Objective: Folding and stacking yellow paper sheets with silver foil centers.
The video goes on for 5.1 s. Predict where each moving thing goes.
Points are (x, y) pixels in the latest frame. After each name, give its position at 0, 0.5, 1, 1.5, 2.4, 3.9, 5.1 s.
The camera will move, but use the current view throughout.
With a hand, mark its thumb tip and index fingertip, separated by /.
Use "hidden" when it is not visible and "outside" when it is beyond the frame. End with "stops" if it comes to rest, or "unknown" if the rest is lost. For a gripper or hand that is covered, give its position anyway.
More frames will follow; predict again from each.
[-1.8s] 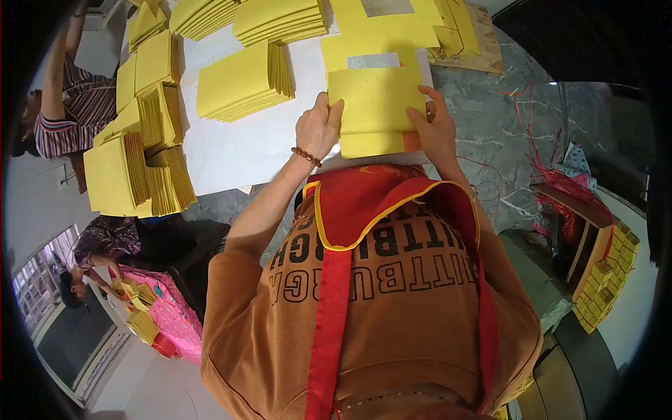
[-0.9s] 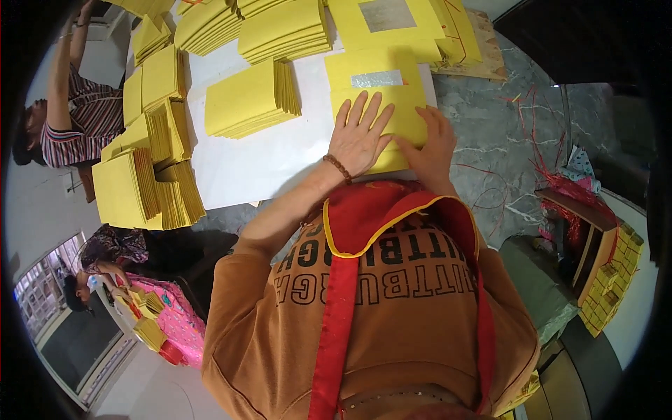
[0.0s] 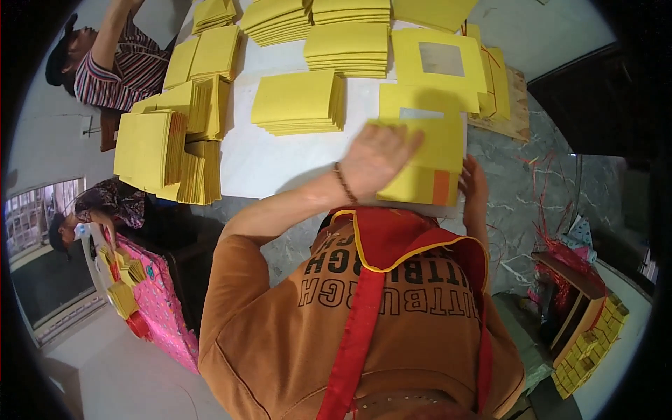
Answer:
stack of folded yellow papers: (298, 102) (300, 106) (303, 107) (301, 109) (294, 117) (257, 58) (271, 48)
yellow paper with silver foil: (414, 143) (298, 100) hidden hidden hidden hidden hidden
left hand: (394, 156)/(416, 130) (288, 121)/(304, 100) (285, 108)/(273, 105) (284, 109)/(282, 107) (285, 145)/(255, 103) (237, 73)/(243, 75) (256, 65)/(246, 89)
right hand: (478, 166)/(467, 156) (338, 111)/(344, 94) (322, 110)/(340, 90) (327, 113)/(342, 91) (324, 137)/(338, 84) (320, 101)/(318, 94) (494, 140)/(492, 130)

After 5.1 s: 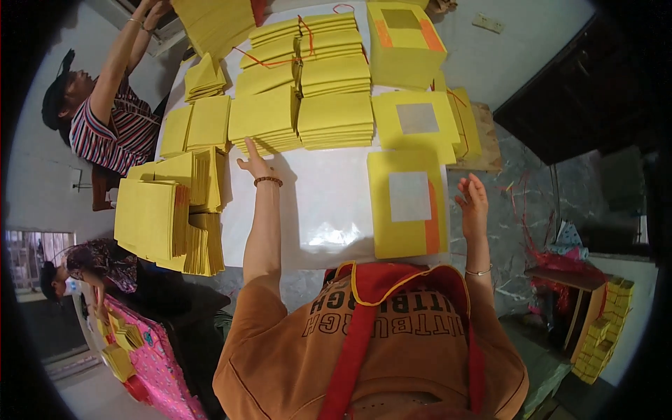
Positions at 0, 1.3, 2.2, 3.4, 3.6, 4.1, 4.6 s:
yellow paper with silver foil: (407, 202) (409, 200) (408, 198) (412, 219) (410, 211) (403, 202) (404, 204)
left hand: (249, 137)/(238, 160) (399, 250)/(406, 231) (396, 229)/(394, 229) (375, 247)/(389, 240) (381, 222)/(376, 217) (375, 207)/(371, 207) (417, 236)/(418, 204)
right hand: (472, 183)/(469, 174) (432, 212)/(430, 209) (434, 206)/(429, 203) (432, 240)/(428, 229) (426, 231)/(423, 220) (426, 208)/(427, 193) (425, 211)/(425, 195)

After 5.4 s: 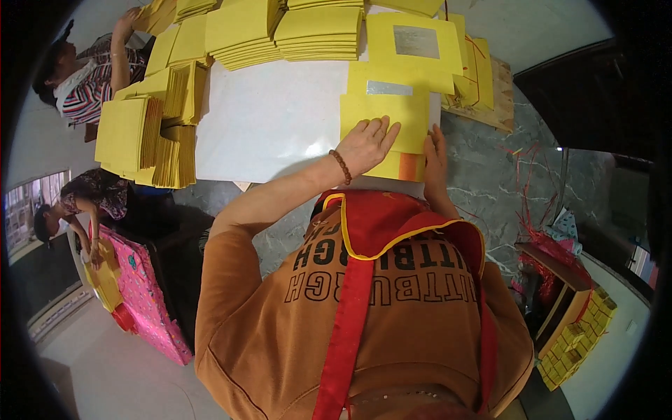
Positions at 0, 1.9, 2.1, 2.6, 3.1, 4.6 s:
yellow paper with silver foil: (384, 123) (282, 109) stops
left hand: (379, 147)/(395, 122) (375, 159)/(370, 156) (371, 155)/(368, 154) (368, 150)/(366, 152) (368, 150)/(368, 152) (371, 180)/(396, 156)

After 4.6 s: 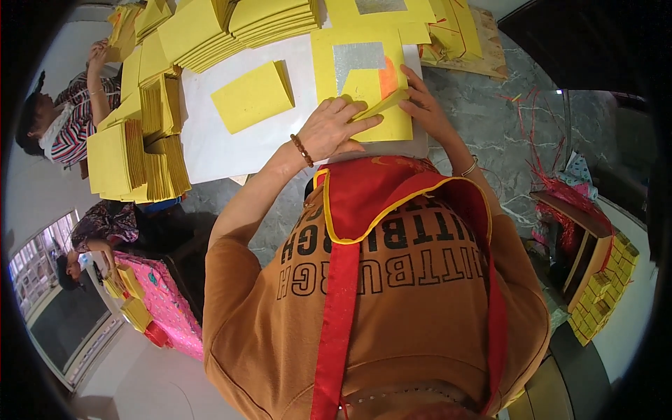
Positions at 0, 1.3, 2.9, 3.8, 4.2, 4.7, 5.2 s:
yellow paper with silver foil: (359, 80) (360, 81) (361, 87) (358, 84) (359, 84) (360, 85) (345, 78)
left hand: (359, 147)/(379, 117) (359, 145)/(376, 119) (330, 97)/(319, 105) (369, 111)/(369, 78) (380, 130)/(381, 95) (371, 116)/(372, 84) (330, 104)/(342, 75)

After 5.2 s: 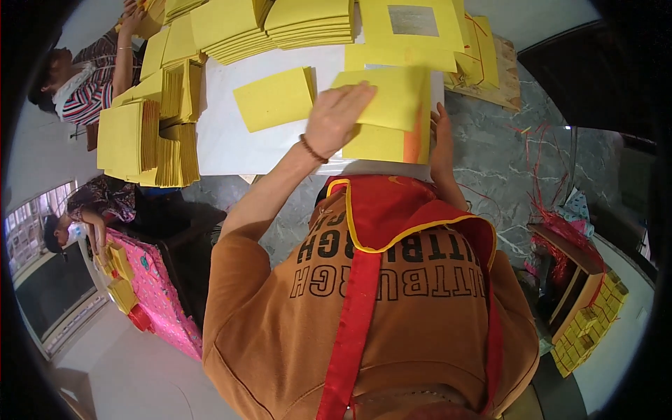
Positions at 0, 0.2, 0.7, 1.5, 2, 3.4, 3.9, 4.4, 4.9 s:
yellow paper with silver foil: (378, 98) (287, 90) (278, 96) (280, 91) (279, 97) stops
left hand: (355, 118)/(372, 93) (279, 113)/(288, 90) (270, 116)/(285, 97) (291, 115)/(285, 94) (375, 158)/(383, 136) (368, 159)/(377, 124) (348, 118)/(356, 107) (350, 102)/(344, 106) (350, 96)/(342, 97)
right hand: (433, 120)/(439, 105) (422, 123)/(429, 107) (421, 122)/(426, 110) (427, 125)/(426, 110) (421, 122)/(419, 113) (415, 130)/(418, 112) (426, 123)/(426, 110) (415, 122)/(419, 114) (413, 111)/(421, 98)

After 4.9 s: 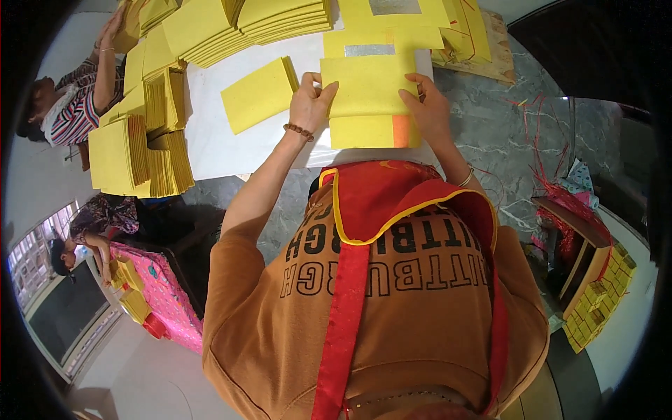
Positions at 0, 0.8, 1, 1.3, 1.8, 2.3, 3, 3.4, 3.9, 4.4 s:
yellow paper with silver foil: (369, 86) (368, 87) (369, 87) (368, 85) (257, 91) (260, 92) (259, 90) (253, 95) stops
left hand: (334, 84)/(326, 86) (381, 117)/(384, 83) (377, 117)/(381, 87) (363, 104)/(376, 79) (253, 109)/(258, 88) (259, 119)/(267, 94) (272, 114)/(262, 93) (365, 150)/(376, 125) (367, 136)/(366, 129) (357, 122)/(356, 120)
right hand: (402, 93)/(409, 79) (404, 101)/(415, 83) (408, 102)/(415, 85) (418, 98)/(420, 80) (408, 100)/(417, 83) (408, 99)/(417, 84) (406, 106)/(410, 87) (405, 105)/(408, 92) (414, 99)/(408, 92) (431, 95)/(408, 94)

